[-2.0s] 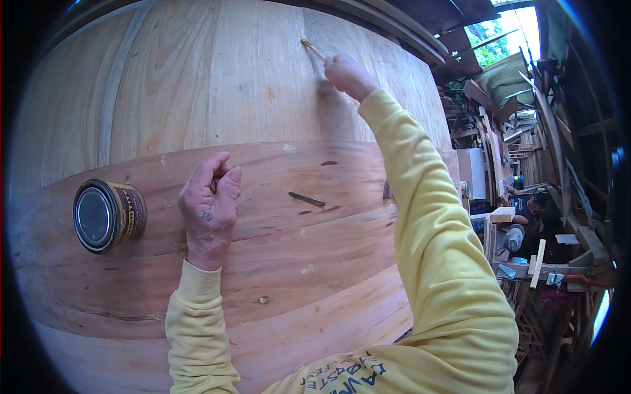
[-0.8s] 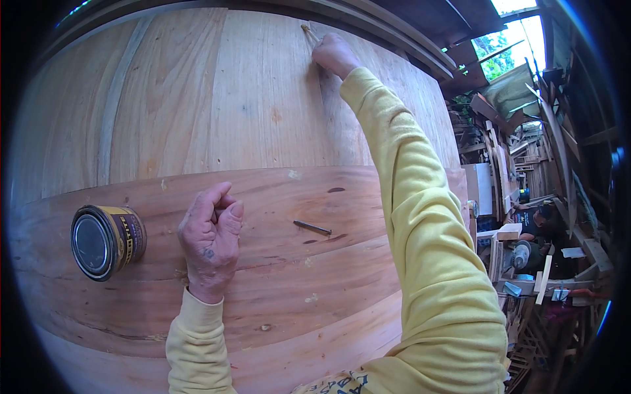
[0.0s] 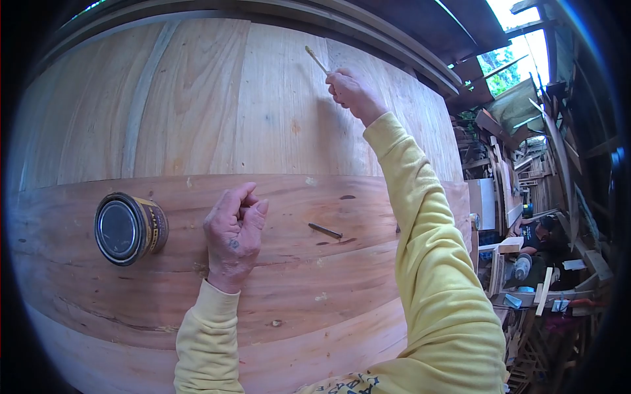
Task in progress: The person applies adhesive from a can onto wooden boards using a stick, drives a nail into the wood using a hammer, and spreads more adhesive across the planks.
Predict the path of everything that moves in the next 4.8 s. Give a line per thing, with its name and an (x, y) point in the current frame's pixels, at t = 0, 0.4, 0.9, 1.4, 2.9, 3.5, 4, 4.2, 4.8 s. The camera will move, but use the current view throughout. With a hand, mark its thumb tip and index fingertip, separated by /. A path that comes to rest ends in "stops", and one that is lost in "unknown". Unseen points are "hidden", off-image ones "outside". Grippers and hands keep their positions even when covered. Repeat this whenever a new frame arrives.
thin wooden applicator stick: (317, 61) (304, 70) (300, 70) (298, 67) (290, 58) (266, 35) (261, 37) (259, 38) (268, 61)
left hand: (259, 202)/(254, 186) (259, 201)/(253, 185) (259, 201)/(254, 186) (259, 201)/(254, 186) (261, 203)/(254, 189) (258, 212)/(252, 195) stops
right hand: (327, 75)/(328, 82) (317, 84)/(315, 90) (317, 99)/(320, 87) (310, 98)/(314, 87) (306, 75)/(312, 76) (276, 45)/(282, 43) (269, 49)/(275, 53) (268, 49)/(273, 55) (284, 69)/(288, 78)

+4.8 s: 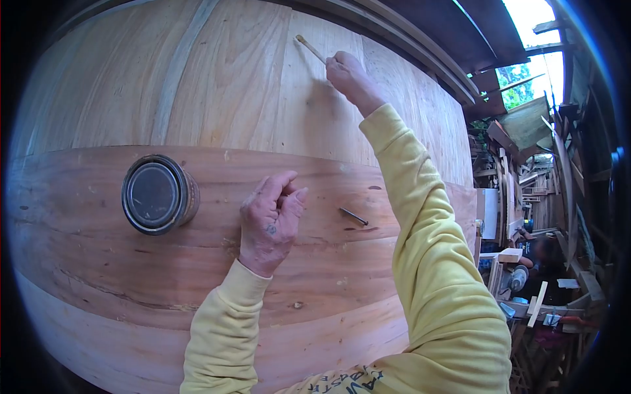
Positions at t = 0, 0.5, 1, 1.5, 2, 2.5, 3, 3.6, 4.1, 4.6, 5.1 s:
thin wooden applicator stick: (313, 49) (305, 47) (299, 47) (296, 50) (298, 48) (316, 80) (308, 81) (306, 81) (304, 79) (301, 80) (297, 80)
right hand: (328, 59)/(329, 68) (321, 72)/(326, 64) (318, 81)/(313, 63) (312, 85)/(309, 66) (315, 79)/(313, 67) (338, 92)/(344, 98) (325, 89)/(336, 103) (320, 95)/(328, 110) (315, 104)/(326, 100) (329, 121)/(324, 96) (316, 115)/(324, 105)

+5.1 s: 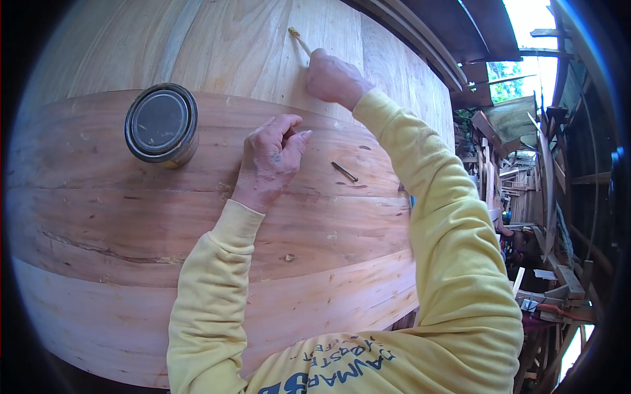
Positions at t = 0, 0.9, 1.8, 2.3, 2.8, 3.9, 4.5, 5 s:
thin wooden applicator stick: (301, 41) (302, 45) (323, 62) (377, 100) (367, 103) (366, 112) (368, 107) (371, 141)
right hand: (316, 74)/(323, 67) (316, 80)/(323, 71) (338, 94)/(341, 91) (383, 120)/(382, 122) (374, 121)/(378, 125) (377, 138)/(379, 133) (379, 135)/(380, 131) (377, 165)/(378, 167)

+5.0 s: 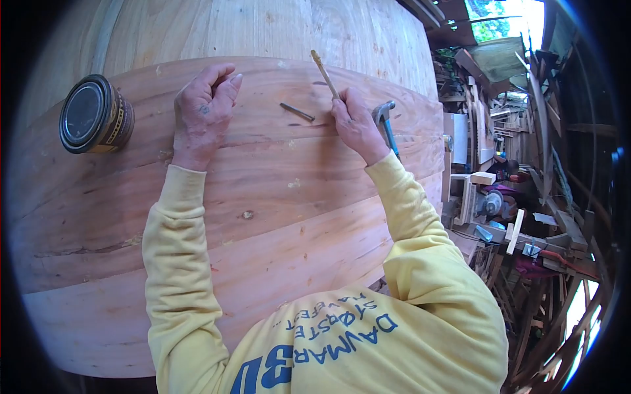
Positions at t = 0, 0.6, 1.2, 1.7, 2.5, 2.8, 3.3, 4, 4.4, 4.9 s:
thin wooden applicator stick: (324, 75) (253, 72) (177, 92) (119, 94) (139, 107) (147, 109) (124, 101) (133, 90) (121, 102) (140, 101)
can of adhesive: (98, 115) (98, 115) (98, 115) (98, 115) (107, 99) stops
round metal can lid: (85, 113) (66, 106) (47, 99) (78, 137) (98, 121) (96, 119) hidden hidden hidden hidden
left hand: (236, 78)/(234, 68) (132, 80)/(112, 53) (61, 90)/(53, 81) (123, 124)/(54, 81) (120, 108)/(71, 77) (120, 106)/(71, 78) (117, 109)/(73, 78) (119, 111)/(70, 80) stops
right hand: (336, 99)/(338, 103) (282, 101)/(278, 120) (210, 114)/(214, 133) (162, 99)/(180, 89) (219, 131)/(207, 119) (224, 137)/(217, 124) (148, 116)/(182, 138) (158, 118)/(193, 128) (143, 123)/(177, 117) (184, 121)/(203, 100)

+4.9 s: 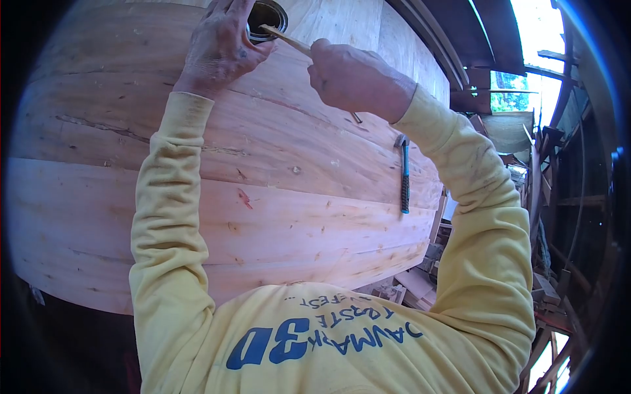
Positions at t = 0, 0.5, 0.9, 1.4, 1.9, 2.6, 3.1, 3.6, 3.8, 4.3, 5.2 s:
thin wooden applicator stick: (289, 40) (294, 48) (279, 36) (293, 50) (347, 57) (335, 75) (322, 76) (369, 78) (372, 76) (358, 73) (361, 70)
can of adhesive: (266, 23) (266, 22) (267, 21) (266, 23) (312, 49) (320, 60) (320, 53) (262, 27) (265, 28) (276, 30) (282, 32)
round metal can lid: hidden hidden hidden hidden hidden hidden hidden (239, 22) (237, 20) (283, 26) (284, 26)
left hand: (268, 38)/outside (267, 36)/outside (268, 32)/outside (268, 34)/outside (295, 59)/(325, 11) (308, 65)/(345, 26) (304, 63)/(337, 18) (247, 46)/outside (249, 40)/outside (271, 32)/outside (277, 27)/outside
right hand: (314, 69)/(330, 65) (320, 81)/(331, 75) (299, 56)/(308, 82) (315, 68)/(322, 96) (371, 78)/(387, 74) (356, 89)/(372, 86) (338, 96)/(342, 110) (376, 100)/(371, 101) (382, 96)/(375, 100) (365, 89)/(365, 98) (372, 98)/(375, 93)

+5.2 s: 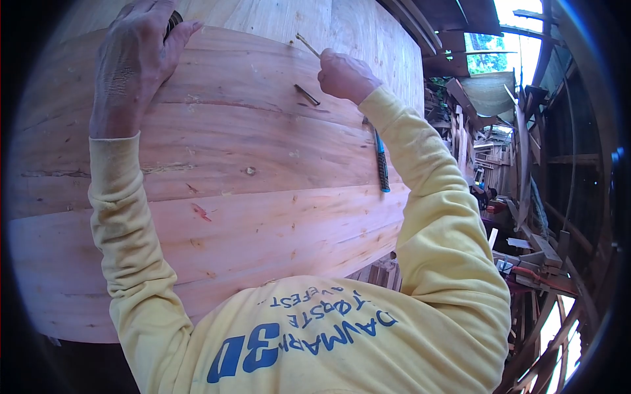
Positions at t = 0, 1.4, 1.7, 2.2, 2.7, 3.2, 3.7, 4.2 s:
thin wooden applicator stick: (310, 47) (301, 56) (298, 53) (305, 63) (329, 66) (329, 64) (343, 70) (353, 63)
left hand: (187, 26)/outside (181, 40)/(184, 3) (179, 40)/(178, 5) (180, 38)/(180, 10) (180, 35)/(184, 8) (178, 34)/outside (273, 87)/(276, 61) (259, 74)/(258, 52)
right hand: (326, 75)/(329, 69) (308, 87)/(315, 78) (305, 85)/(312, 76) (316, 93)/(323, 85) (331, 95)/(336, 92) (333, 94)/(339, 89) (348, 92)/(353, 90) (358, 86)/(365, 84)

